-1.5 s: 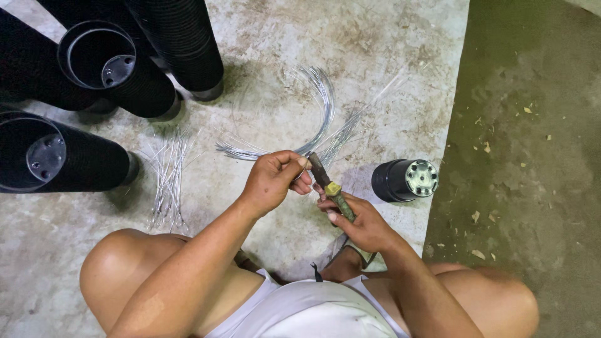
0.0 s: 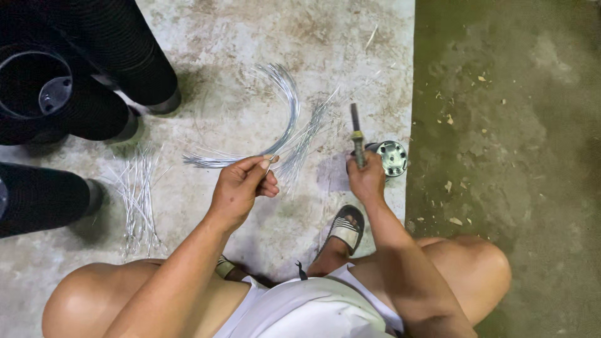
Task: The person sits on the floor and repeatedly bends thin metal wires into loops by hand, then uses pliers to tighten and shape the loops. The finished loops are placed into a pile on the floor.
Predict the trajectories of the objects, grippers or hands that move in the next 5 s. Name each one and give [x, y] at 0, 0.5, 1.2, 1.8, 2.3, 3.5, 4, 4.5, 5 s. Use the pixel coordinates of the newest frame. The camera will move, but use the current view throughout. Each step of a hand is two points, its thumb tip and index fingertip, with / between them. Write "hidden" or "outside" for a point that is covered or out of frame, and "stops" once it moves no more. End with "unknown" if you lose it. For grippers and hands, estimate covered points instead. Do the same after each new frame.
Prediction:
pliers with yellow-green and pink handles: [358, 139] [395, 152] [394, 160] stops
thin silver wire: [305, 127] [354, 121] [371, 155] [353, 134] [339, 154] [133, 185] hidden hidden hidden
left hand: [265, 164]/[276, 162] [271, 171]/[273, 160] [287, 187]/[293, 175] [295, 190]/[299, 196] [286, 192]/[285, 192] [137, 205]/[136, 205] [229, 178]/[228, 167] [244, 162]/[246, 161] [251, 154]/[253, 155]
right hand: [349, 158]/[357, 162] [382, 163]/[400, 165] [303, 177]/[300, 173] [302, 180]/[297, 183] [352, 142]/[339, 146] [293, 192]/[293, 181] [288, 217]/[287, 202] [286, 231]/[281, 212] [287, 227]/[282, 210]

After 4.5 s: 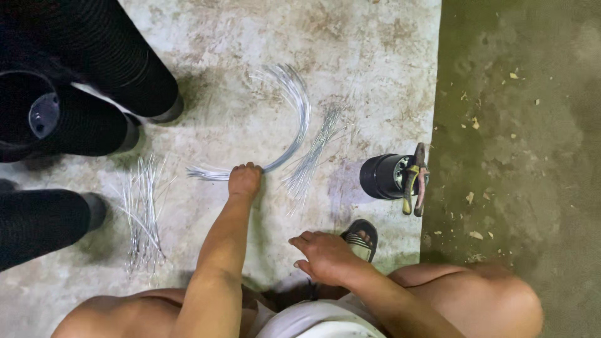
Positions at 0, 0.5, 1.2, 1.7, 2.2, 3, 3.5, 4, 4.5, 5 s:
thin silver wire: hidden hidden [255, 164] [314, 198] [310, 208] [269, 251] [275, 279] [283, 284] [297, 259] [274, 234]
left hand: [254, 175]/[256, 174] [261, 169]/[264, 170] [254, 166]/[254, 162] [265, 198]/[271, 193] [225, 171]/[218, 150] [239, 169]/[247, 155] [295, 197]/[302, 188] [314, 212]/[320, 205] [295, 195]/[304, 187] [256, 186]/[271, 179]
right hand: [298, 266]/[292, 242] [298, 259]/[294, 239] [293, 246]/[292, 227] [370, 162]/[368, 152] [383, 171]/[383, 153] [315, 224]/[308, 205] [319, 212]/[320, 193] [331, 200]/[335, 189] [312, 217]/[315, 195] [279, 237]/[278, 230]

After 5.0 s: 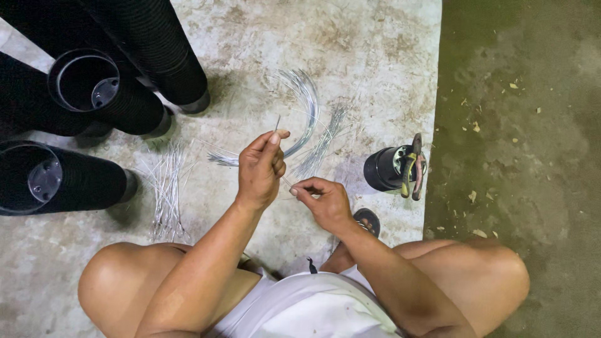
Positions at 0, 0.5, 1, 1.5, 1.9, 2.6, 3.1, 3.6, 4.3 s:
thin silver wire: [288, 185] [289, 169] [289, 169] [281, 144] [277, 156] [278, 145] [300, 128] [303, 155] [306, 146]
left hand: [275, 137]/[287, 134] [214, 124]/[229, 121] [219, 128]/[232, 122] [321, 175]/[317, 164] [320, 179]/[321, 179] [317, 176]/[318, 176] [320, 182]/[314, 186] [319, 179]/[316, 192] [322, 186]/[315, 199]
right hand: [292, 192]/[292, 187] [336, 182]/[340, 176] [336, 181]/[339, 178] [329, 173]/[330, 174] [326, 182]/[325, 182] [325, 179]/[323, 182] [324, 188]/[322, 187] [330, 187]/[329, 178] [332, 195]/[333, 190]

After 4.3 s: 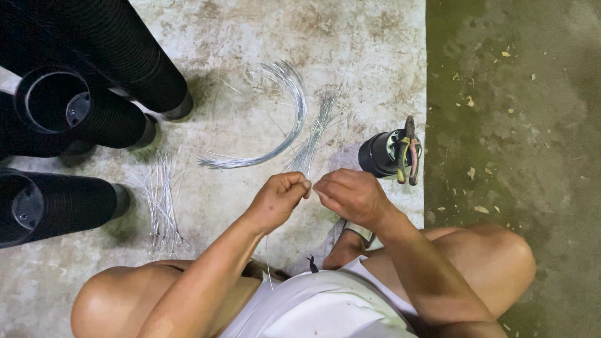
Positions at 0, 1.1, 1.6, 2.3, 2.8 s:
thin silver wire: [289, 146] [310, 184] [317, 182] [386, 157] [259, 104]
left hand: [310, 185]/[305, 198] [308, 187]/[308, 192] [310, 186]/[312, 180] [322, 207]/[328, 199] [262, 154]/[277, 154]
right hand: [320, 194]/[321, 189] [318, 189]/[318, 183] [323, 172]/[331, 184] [433, 100]/[437, 124] [310, 191]/[308, 190]

